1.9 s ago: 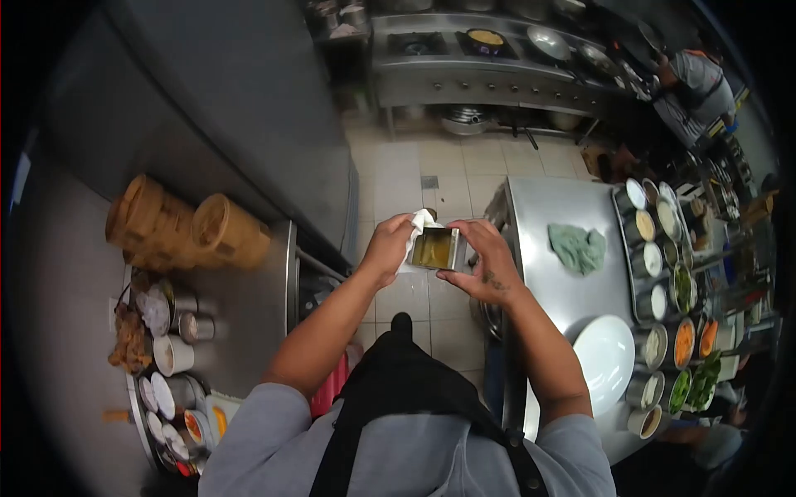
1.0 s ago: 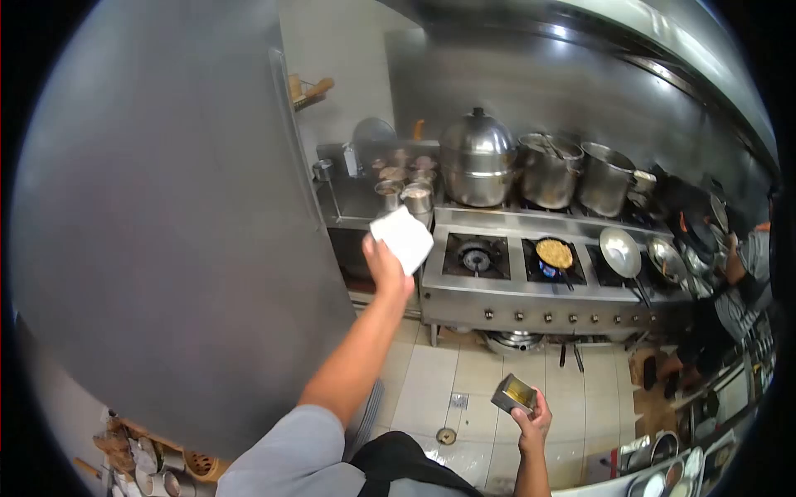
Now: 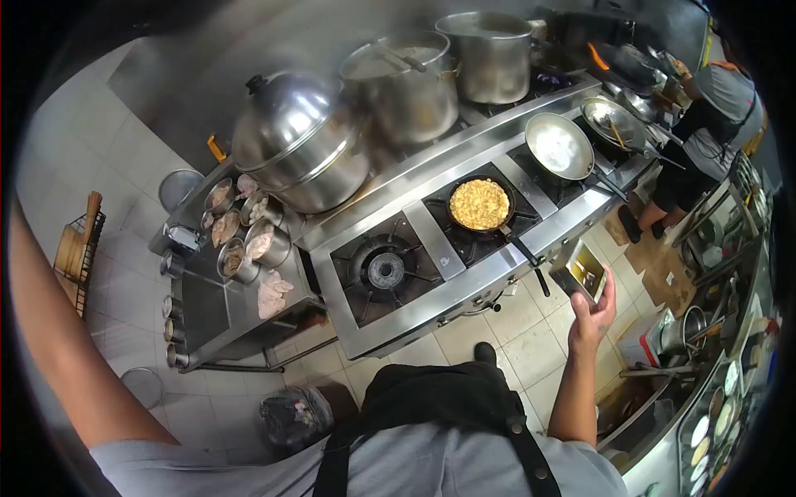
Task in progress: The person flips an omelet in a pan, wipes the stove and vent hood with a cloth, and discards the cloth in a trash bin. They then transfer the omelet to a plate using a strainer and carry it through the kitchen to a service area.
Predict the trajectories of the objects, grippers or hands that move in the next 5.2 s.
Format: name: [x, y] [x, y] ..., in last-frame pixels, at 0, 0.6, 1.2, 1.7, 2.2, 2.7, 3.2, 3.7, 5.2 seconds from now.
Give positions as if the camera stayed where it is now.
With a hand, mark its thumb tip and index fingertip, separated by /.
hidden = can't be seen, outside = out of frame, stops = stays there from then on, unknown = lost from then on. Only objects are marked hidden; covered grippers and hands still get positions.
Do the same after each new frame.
small rectangular metal grease tray: [580, 272] [515, 184] [496, 193] [458, 211] [245, 308] [168, 380] [144, 414] [137, 435] hidden
white paper towel: hidden hidden hidden [69, 216] [282, 431] [273, 435] [246, 443] [249, 446] [254, 448]
right hand: [577, 291]/[600, 261] [524, 198]/[524, 171] [510, 210]/[507, 174] [468, 232]/[462, 185] [265, 315]/[231, 281] [178, 371]/[154, 379] [146, 401]/[142, 415] [143, 425]/[141, 436] [157, 437]/[156, 444]

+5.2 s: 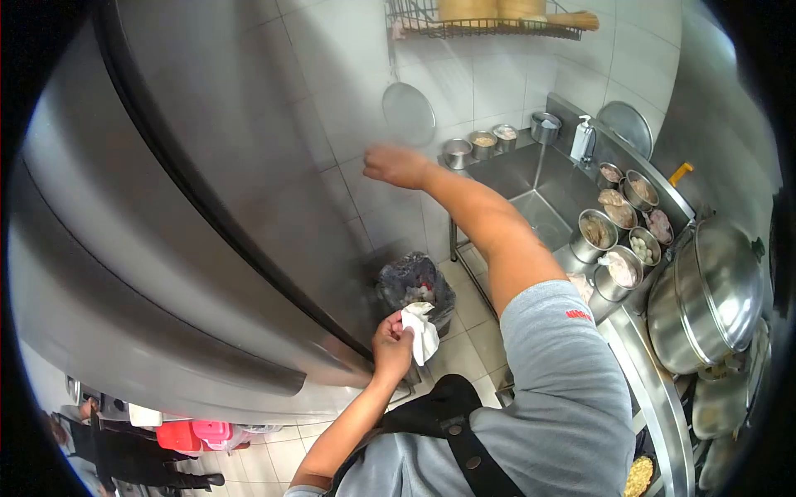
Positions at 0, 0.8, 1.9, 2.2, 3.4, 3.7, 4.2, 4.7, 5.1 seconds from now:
small rectangular metal grease tray: hidden [420, 177] hidden hidden hidden [554, 445] [631, 447] [643, 427] [673, 423]
white paper towel: [419, 331] [411, 325] [558, 446] outside [671, 469] hidden hidden hidden hidden
left hand: [409, 325]/[406, 312] [399, 321]/[400, 310] [551, 443]/[559, 421] outside [677, 463]/[691, 452] unknown
right hand: [380, 171]/[369, 168] [417, 181]/[432, 174] [544, 408]/[550, 387] [529, 451]/[531, 429] [517, 404]/[527, 384] [545, 457]/[571, 436] [613, 456]/[648, 446] [625, 438]/[657, 433] [657, 432]/[690, 424]

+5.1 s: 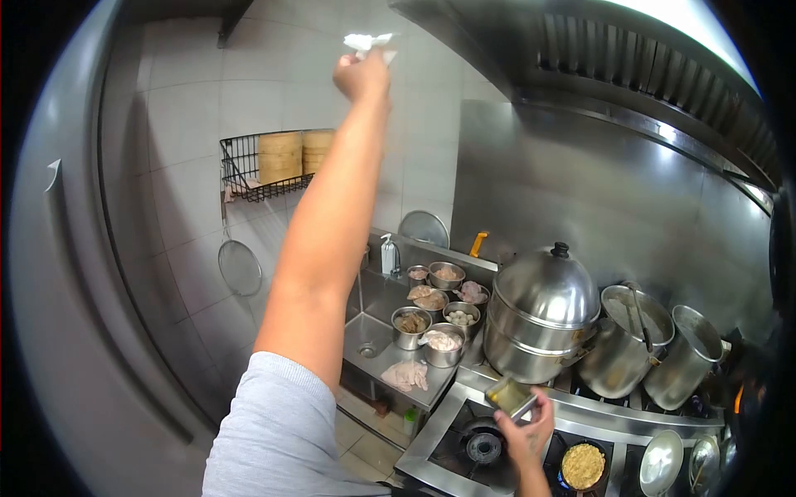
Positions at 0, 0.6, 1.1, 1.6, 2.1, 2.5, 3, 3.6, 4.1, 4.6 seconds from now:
small rectangular metal grease tray: [511, 399] [558, 311] [523, 238] [418, 41] [402, 7] [399, 1] [397, 10] [418, 17] [418, 16] hidden
white paper towel: [369, 45] [424, 33] [366, 367] [346, 417] [343, 426] [339, 428] [342, 433] [334, 436] [323, 436] [320, 371]
left hand: [379, 43]/[369, 52] [427, 35]/[420, 39] [370, 365]/[369, 363] [351, 416]/[352, 416] [346, 425]/[346, 427] [341, 430]/[342, 430] [344, 436]/[346, 436] [336, 440]/[338, 439] [325, 440]/[329, 438] [317, 379]/[314, 369]
right hand: [499, 412]/[534, 390] [548, 333]/[580, 301] [524, 267]/[568, 217] [421, 35]/[485, 32] outside outside/[433, 2] outside/[452, 7] [414, 3]/[463, 21] [423, 10]/[476, 32] [328, 406]/[331, 388]

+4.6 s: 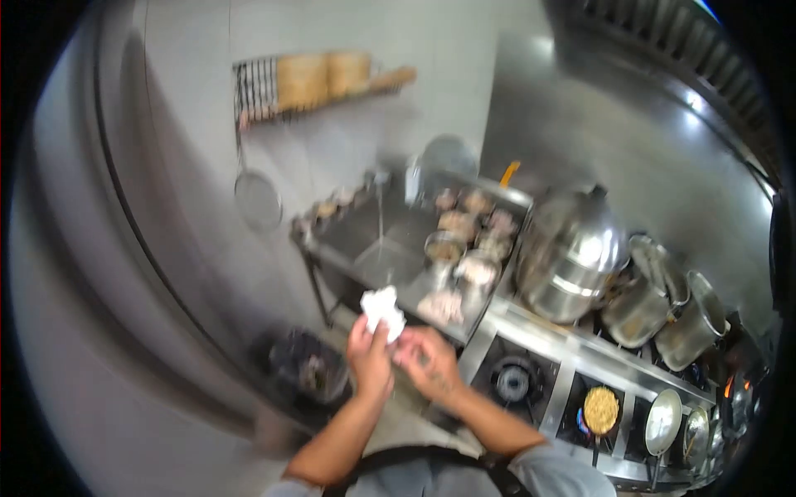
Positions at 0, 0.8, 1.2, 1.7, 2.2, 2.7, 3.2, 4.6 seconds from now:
white paper towel: [383, 312] [424, 281] [421, 272] outside outside [356, 221] hidden hidden
black frying pan with omelet: [601, 410] [601, 410] [601, 410] [601, 410] [601, 410] [601, 410] [601, 410] [547, 402]
left hand: [382, 322]/[374, 310] [427, 299]/[429, 291] [418, 286]/[406, 277] [413, 341]/[404, 325] [401, 360]/[396, 349] [374, 403]/[371, 395] [372, 417]/[369, 424] [455, 475]/[449, 480]
right hand: [400, 352]/[404, 333] [439, 311]/[438, 297] [425, 298]/[419, 277] outside outside [362, 216]/[370, 214] [354, 386]/[358, 376] [570, 451]/[569, 461]

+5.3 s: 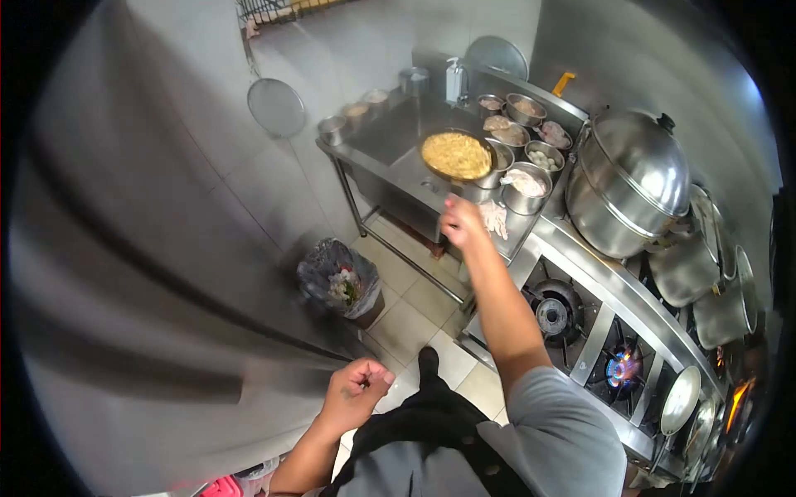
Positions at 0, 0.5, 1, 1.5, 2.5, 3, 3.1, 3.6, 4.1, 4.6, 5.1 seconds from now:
black frying pan with omelet: [456, 155] [426, 142] [422, 80] [429, 143] [632, 380] [634, 374] stops
left hand: [392, 374]/[389, 378] [371, 273]/[371, 278] [365, 279]/[366, 288] [380, 282]/[377, 286] [497, 451]/[495, 450] [571, 445]/[565, 444] [579, 439]/[574, 439] [572, 367]/[571, 363] [502, 167]/[496, 180] [451, 111]/[448, 118] [443, 92]/[442, 102]
right hand: [450, 193]/[451, 201] [438, 155]/[438, 155] [441, 106]/[444, 117] [428, 165]/[428, 171] [612, 409]/[605, 417] [617, 416]/[612, 422] [618, 417]/[612, 423] [624, 419]/[615, 424] [485, 471]/[488, 467] [522, 429]/[516, 432] [452, 425]/[454, 432]

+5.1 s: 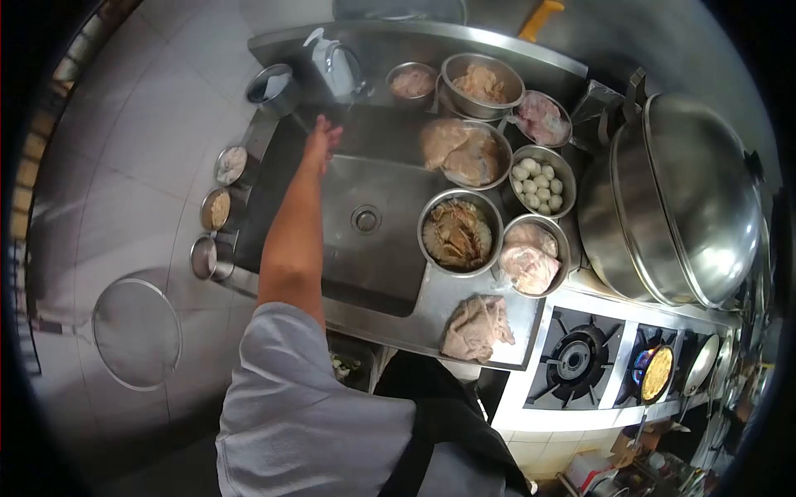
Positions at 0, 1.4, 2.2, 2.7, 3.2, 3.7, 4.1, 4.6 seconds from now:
raw chicken fillet: [442, 142] [442, 142] [451, 139] [458, 134] [480, 140] [482, 158] stops
left hand: [323, 113]/[330, 121] [324, 110]/[328, 116] [480, 172]/[474, 159] [469, 150]/[449, 117] [480, 148]/[474, 124] [490, 171]/[488, 143] [549, 362]/[550, 343] [619, 440]/[629, 423]
right hand: [504, 478]/[507, 479] [519, 469]/[514, 471] [537, 471]/[532, 473] [543, 477]/[537, 483] [533, 450]/[531, 452] [550, 452]/[547, 454] [551, 461]/[548, 461] outside

